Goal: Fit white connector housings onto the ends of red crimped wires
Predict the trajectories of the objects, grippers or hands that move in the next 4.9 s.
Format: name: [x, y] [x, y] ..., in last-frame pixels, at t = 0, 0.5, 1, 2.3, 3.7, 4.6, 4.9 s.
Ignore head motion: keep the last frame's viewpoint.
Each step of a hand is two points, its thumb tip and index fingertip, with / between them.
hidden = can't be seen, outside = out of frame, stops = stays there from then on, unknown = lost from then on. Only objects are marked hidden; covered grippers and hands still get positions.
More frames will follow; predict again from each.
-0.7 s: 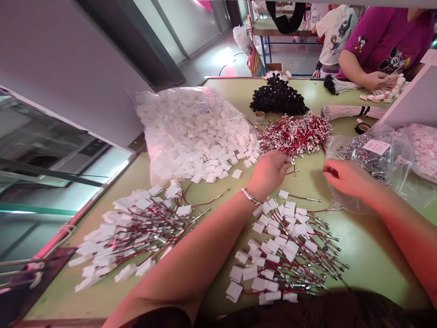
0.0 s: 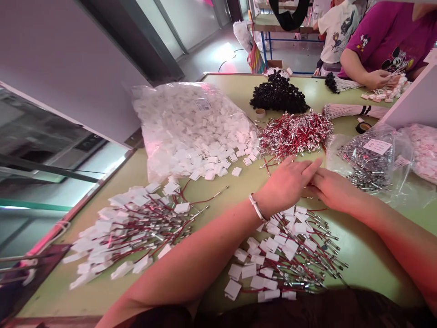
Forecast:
red crimped wire: [298, 169] [306, 169] [310, 182] [313, 169] [309, 186] hidden hidden
left hand: [301, 177]/[316, 160] [304, 171]/[305, 180] [305, 180]/[301, 186] [231, 177]/[241, 170] [306, 184]/[306, 188] [248, 161]/[248, 157] [248, 160]/[248, 156]
right hand: [311, 185]/[307, 187] [316, 172]/[315, 173] [316, 182]/[317, 188] [320, 172]/[318, 174] [308, 185]/[315, 195] [336, 179]/[339, 183] [337, 168]/[337, 174]

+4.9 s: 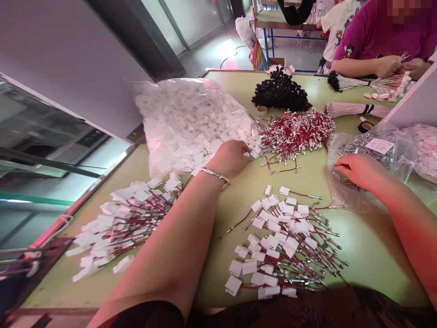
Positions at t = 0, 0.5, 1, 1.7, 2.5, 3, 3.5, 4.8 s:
white connector housing: hidden [296, 167] [296, 181] [291, 186] [291, 186] [291, 186] [291, 186] [304, 174]
red crimped wire: [285, 170] hidden hidden [292, 159] [308, 175] [307, 166] [312, 166] [310, 177]
left hand: [249, 158]/[249, 154] [293, 164]/[296, 162] [300, 175]/[296, 181] [293, 160]/[296, 162] [304, 177]/[300, 185] [299, 167]/[301, 170] [296, 182]/[299, 175] [305, 175]/[306, 174]
right hand: [338, 167]/[338, 173] [318, 173]/[313, 176] [325, 166]/[321, 167] [320, 170]/[315, 171] [314, 178]/[310, 182] [321, 172]/[318, 175] [318, 174]/[310, 171] [313, 178]/[312, 184]

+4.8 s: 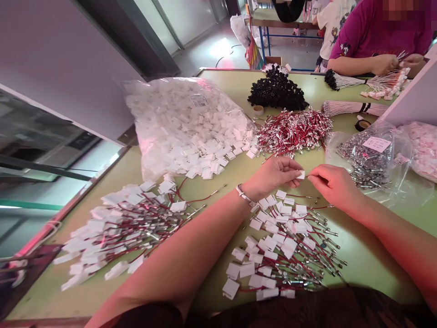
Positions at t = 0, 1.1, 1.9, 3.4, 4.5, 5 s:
red crimped wire: hidden hidden [279, 163] [306, 170] [314, 164] [309, 167]
left hand: [302, 174]/[303, 173] [304, 185]/[296, 191] [268, 166]/[277, 171] [307, 173]/[306, 179] [252, 151]/[245, 154] [248, 157]/[254, 151]
right hand: [311, 177]/[310, 183] [332, 168]/[336, 172] [321, 172]/[319, 174] [312, 174]/[310, 178] [332, 169]/[332, 170] [316, 167]/[316, 170]

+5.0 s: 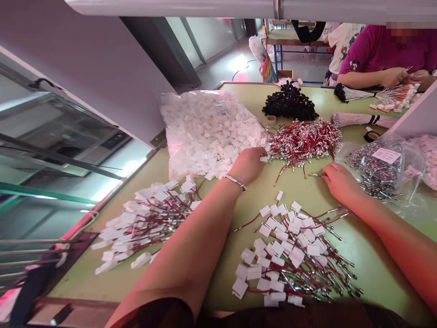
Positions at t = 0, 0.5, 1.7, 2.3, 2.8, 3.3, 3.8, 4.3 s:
red crimped wire: [317, 175] [317, 177] [319, 182] [314, 202] [319, 207] stops
white connector housing: [264, 159] [304, 174] [310, 181] [305, 200] stops
left hand: [261, 162]/[266, 157] [308, 182]/[312, 173] [312, 187]/[317, 185] [262, 152]/[263, 150] [259, 153]/[260, 153] [264, 181]/[261, 182] [270, 156]/[276, 158] [272, 138]/[270, 146]
right hand: [325, 175]/[324, 177] [321, 179]/[319, 183] [321, 183]/[321, 191] [313, 200]/[316, 210] [350, 188]/[354, 189] [348, 174]/[350, 177] [339, 171]/[334, 173] [332, 178]/[328, 182]

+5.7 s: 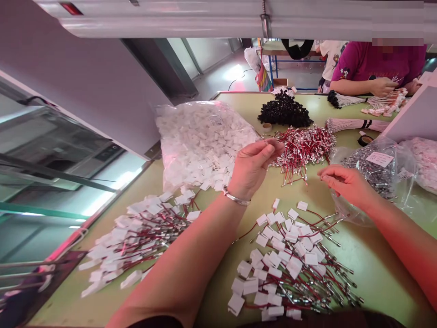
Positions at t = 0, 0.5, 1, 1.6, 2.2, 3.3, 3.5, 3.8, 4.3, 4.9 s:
red crimped wire: [279, 149] [300, 167] [312, 182] [312, 181] [318, 180] [313, 183] [311, 186] [313, 185] [314, 192] [315, 213]
white connector housing: hidden hidden hidden hidden hidden [278, 162] [299, 179] [303, 182] [309, 193] [302, 206]
left hand: [275, 147]/[276, 145] [299, 162]/[302, 170] [311, 182]/[312, 192] [304, 181]/[307, 180] [282, 166]/[285, 165] [281, 169]/[286, 162] [303, 177]/[307, 174] [302, 179]/[305, 178] [313, 192]/[308, 193] [296, 181]/[296, 183]
right hand: [325, 178]/[323, 182] [320, 177]/[318, 182] [317, 182]/[314, 187] [319, 188]/[321, 194] [321, 185]/[314, 182] [322, 185]/[320, 189] [317, 189]/[317, 192] [318, 187]/[317, 191] [315, 193]/[316, 200] [340, 176]/[340, 180]

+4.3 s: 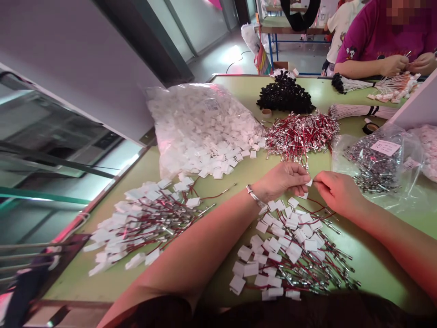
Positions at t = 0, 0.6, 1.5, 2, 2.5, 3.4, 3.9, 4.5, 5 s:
red crimped wire: [315, 181] [315, 202] stops
white connector housing: [309, 182] [302, 195] stops
red crimped wire: hidden [299, 168] [306, 167] [310, 173] [312, 173] [317, 181] [317, 174] stops
left hand: [313, 181]/[308, 182] [296, 170]/[296, 172] [300, 168]/[306, 173] [306, 178]/[313, 183] [310, 173]/[309, 186] [312, 184]/[308, 188] [309, 176]/[306, 183] [254, 156]/[254, 154] [287, 156]/[289, 150]
right hand: [316, 182]/[316, 189] [342, 165]/[342, 169] [342, 167]/[341, 172] [318, 174]/[312, 176] [319, 173]/[313, 175] [317, 183]/[321, 192] [319, 179]/[309, 169] [320, 178]/[318, 180] [322, 174]/[317, 178]

